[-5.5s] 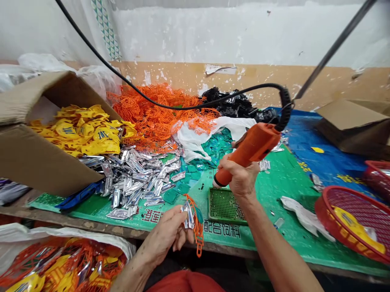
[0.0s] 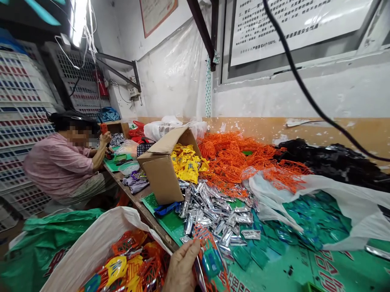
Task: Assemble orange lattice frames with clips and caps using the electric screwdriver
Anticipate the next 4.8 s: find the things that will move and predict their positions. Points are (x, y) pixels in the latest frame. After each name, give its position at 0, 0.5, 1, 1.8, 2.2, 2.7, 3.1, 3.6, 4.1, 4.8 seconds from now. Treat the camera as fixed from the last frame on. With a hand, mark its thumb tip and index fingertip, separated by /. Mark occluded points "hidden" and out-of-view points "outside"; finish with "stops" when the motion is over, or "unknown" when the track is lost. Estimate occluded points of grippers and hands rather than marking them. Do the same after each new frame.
orange lattice frame with silver clips and teal cover: (210, 261) (213, 265) (217, 269) (252, 289) (254, 291) outside outside outside outside outside
yellow cap with blue stripes: hidden (202, 167) (220, 183) (262, 285) outside outside outside outside outside outside

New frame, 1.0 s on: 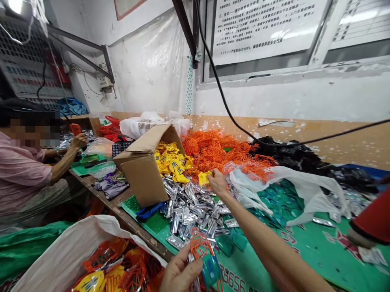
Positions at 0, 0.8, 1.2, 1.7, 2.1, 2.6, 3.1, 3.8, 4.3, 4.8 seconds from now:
orange lattice frame with silver clips and teal cover: (206, 261) (237, 272) (239, 274) (238, 277) (240, 278) (243, 281) (244, 280) (251, 291) (247, 288) outside
yellow cap with blue stripes: (205, 178) (246, 266) outside outside outside outside outside outside outside outside
left hand: (204, 257)/(202, 240) outside/(244, 253) outside/(264, 280) outside/(275, 291) outside outside outside outside outside outside
right hand: (206, 172)/(208, 170) outside/(244, 242) outside/(269, 262) outside/(272, 269) outside/(275, 273) outside/(281, 279) outside/(282, 280) outside/(273, 271) outside/(283, 291) outside

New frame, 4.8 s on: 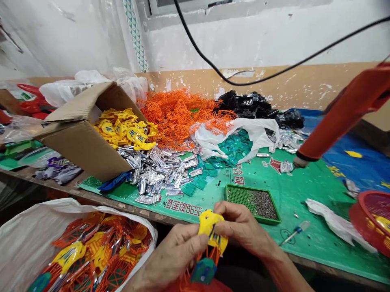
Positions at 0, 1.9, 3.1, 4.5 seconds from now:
orange electric screwdriver: (341, 116) hidden (259, 150) (267, 148)
orange lattice frame with silver clips and teal cover: (204, 266) (202, 253) (208, 244) (211, 247)
yellow cap with blue stripes: (213, 230) (207, 219) (210, 215) (213, 217)
left hand: (212, 235)/(218, 256) (208, 224)/(215, 229) (214, 218)/(217, 222) (216, 219)/(219, 222)

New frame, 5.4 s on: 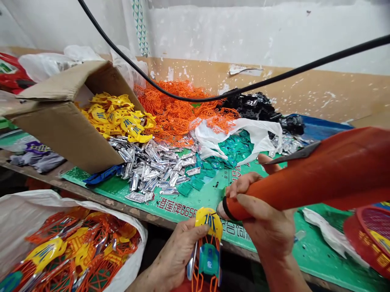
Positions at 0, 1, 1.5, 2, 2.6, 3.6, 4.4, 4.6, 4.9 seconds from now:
orange electric screwdriver: (311, 178) (306, 185) (319, 185) (290, 154) (273, 157) (272, 158) (323, 187) (313, 187) (311, 185)
yellow cap with blue stripes: (209, 222) (209, 225) (207, 225) (211, 222) (211, 224) (209, 218) (204, 215) stops
left hand: (215, 224)/(219, 229) (215, 227)/(217, 237) (214, 230)/(216, 235) (215, 227)/(217, 232) (216, 226)/(217, 233) (214, 222)/(215, 229) (209, 218)/(211, 221) stops
right hand: (238, 192)/(262, 160) (228, 197)/(252, 166) (237, 198)/(259, 163) (248, 164)/(255, 163) (240, 165)/(247, 163) (238, 166)/(246, 163) (251, 201)/(272, 168) (245, 201)/(266, 165) (239, 203)/(260, 169)

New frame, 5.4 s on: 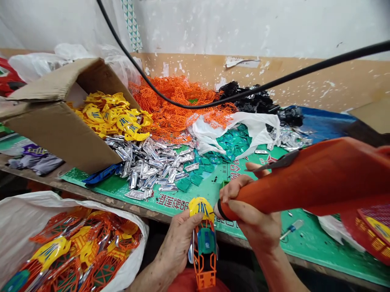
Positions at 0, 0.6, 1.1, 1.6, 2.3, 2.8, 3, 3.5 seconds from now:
orange electric screwdriver: (308, 180) (342, 148) (274, 149) (271, 151) (277, 151) (319, 163) (314, 173) (306, 172)
yellow cap with blue stripes: (202, 210) (205, 211) (210, 216) (211, 217) (213, 216) stops
left hand: (209, 213)/(210, 215) (211, 214)/(212, 220) (214, 218)/(216, 226) (214, 221)/(216, 225) (212, 217)/(213, 219) (210, 216)/(212, 216) (209, 217)/(213, 218) (210, 215)/(214, 211)
right hand: (227, 199)/(249, 166) (261, 167)/(272, 160) (238, 161)/(244, 159) (237, 162)/(242, 161) (240, 161)/(246, 159) (257, 185)/(275, 157) (241, 195)/(265, 155) (233, 196)/(255, 158)

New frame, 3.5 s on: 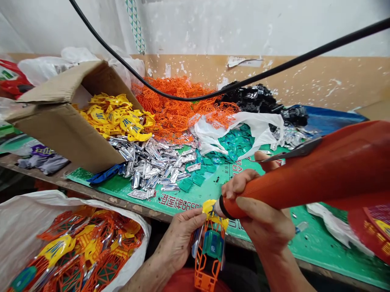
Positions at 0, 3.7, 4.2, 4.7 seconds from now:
right hand: (235, 196)/(257, 158) (97, 239)/(91, 238) (230, 141)/(233, 138) (220, 146)/(223, 144)

